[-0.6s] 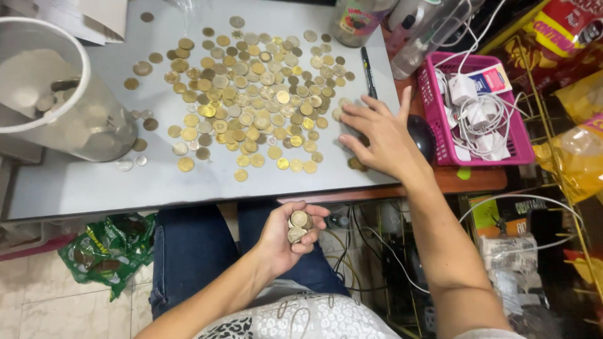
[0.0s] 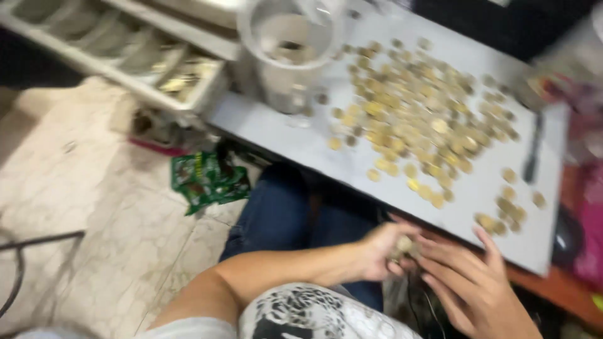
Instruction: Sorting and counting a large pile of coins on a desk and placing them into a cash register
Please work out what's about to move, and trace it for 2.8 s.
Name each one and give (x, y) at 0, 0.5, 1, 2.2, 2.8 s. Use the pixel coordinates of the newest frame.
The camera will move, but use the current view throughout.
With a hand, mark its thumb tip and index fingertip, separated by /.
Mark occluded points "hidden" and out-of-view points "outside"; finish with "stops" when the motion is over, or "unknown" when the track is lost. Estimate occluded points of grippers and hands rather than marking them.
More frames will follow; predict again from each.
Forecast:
large pile of loose coins: (419, 118) (419, 118) (419, 118) (433, 111) (429, 112)
left hand: (419, 232)/(423, 243) (178, 68)/(192, 94) (229, 91)/(237, 99) (412, 241)/(418, 175) (365, 220)/(374, 237)
right hand: (425, 278)/(417, 259) (399, 248)/(396, 245) (422, 241)/(420, 225) (428, 182)/(425, 164) (399, 222)/(401, 202)

